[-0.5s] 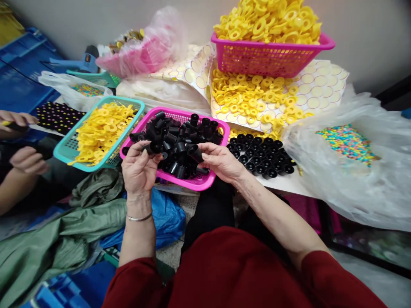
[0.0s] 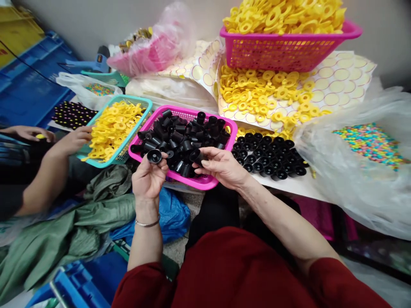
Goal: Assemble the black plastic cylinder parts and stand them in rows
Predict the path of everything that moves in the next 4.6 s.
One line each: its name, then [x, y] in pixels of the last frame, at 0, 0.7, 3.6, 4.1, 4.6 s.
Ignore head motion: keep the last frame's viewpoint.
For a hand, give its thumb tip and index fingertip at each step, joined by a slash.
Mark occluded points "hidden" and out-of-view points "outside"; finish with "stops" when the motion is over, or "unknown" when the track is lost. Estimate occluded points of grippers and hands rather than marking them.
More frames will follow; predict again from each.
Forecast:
black plastic cylinder: [200, 159] [219, 155] [222, 156] [226, 152] [219, 126]
left hand: [148, 152]/[156, 155] [165, 158]/[158, 156] unknown
right hand: [202, 164]/[199, 152] [218, 161]/[214, 151] [221, 162]/[219, 152] [221, 157]/[224, 147] [214, 133]/[216, 124]

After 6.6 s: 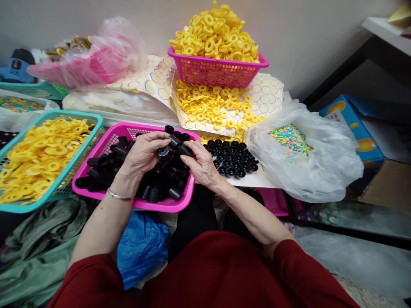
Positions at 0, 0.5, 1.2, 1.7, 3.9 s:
black plastic cylinder: [185, 151] [186, 154] [259, 176] hidden [250, 170]
black plastic cylinder: [164, 153] [176, 159] hidden hidden hidden
black plastic cylinder: [175, 141] [168, 146] [158, 152] [167, 154] [212, 170]
left hand: [173, 142]/[170, 137] [185, 151]/[182, 141] [157, 142]/[162, 142] [161, 142]/[169, 145] [138, 139]/[137, 130]
right hand: [183, 156]/[179, 146] [181, 160]/[179, 142] [252, 179]/[259, 170] [251, 180]/[253, 168] [207, 174]/[211, 166]

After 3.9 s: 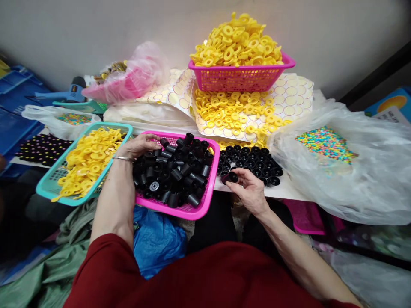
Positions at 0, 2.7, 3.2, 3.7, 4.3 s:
left hand: [162, 145]/[161, 137] [185, 126]/[185, 124] [146, 160]/[142, 158] [154, 150]/[156, 143] [148, 138]/[149, 137]
right hand: [227, 182]/[231, 173] [198, 192]/[198, 180] stops

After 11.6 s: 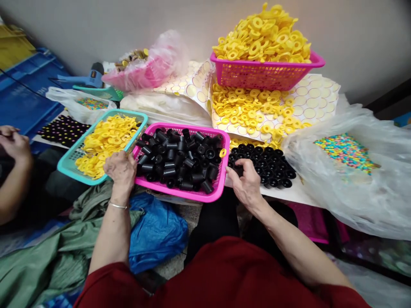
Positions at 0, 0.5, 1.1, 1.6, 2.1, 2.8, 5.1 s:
black plastic cylinder: [238, 170] [238, 183] [253, 191] [260, 195] [257, 195] [250, 205] hidden
left hand: [133, 154]/[131, 159] [184, 146]/[178, 144] [241, 198]/[237, 183] [247, 200]/[239, 186] [243, 201]/[239, 187] [257, 222]/[245, 181] unknown
right hand: [227, 168]/[234, 167] [230, 191]/[235, 176] [243, 201]/[246, 184] [250, 202]/[252, 190] [248, 201]/[249, 189] [243, 207]/[239, 194] unknown

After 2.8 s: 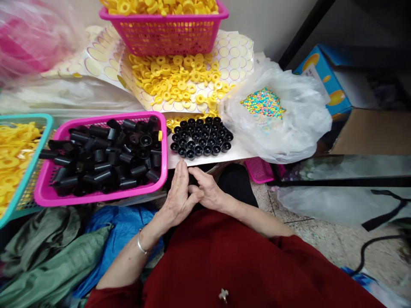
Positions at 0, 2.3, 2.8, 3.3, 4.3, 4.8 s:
black plastic cylinder: hidden hidden hidden hidden [193, 172] [182, 168]
black plastic cylinder: hidden hidden hidden hidden [97, 136] [143, 152]

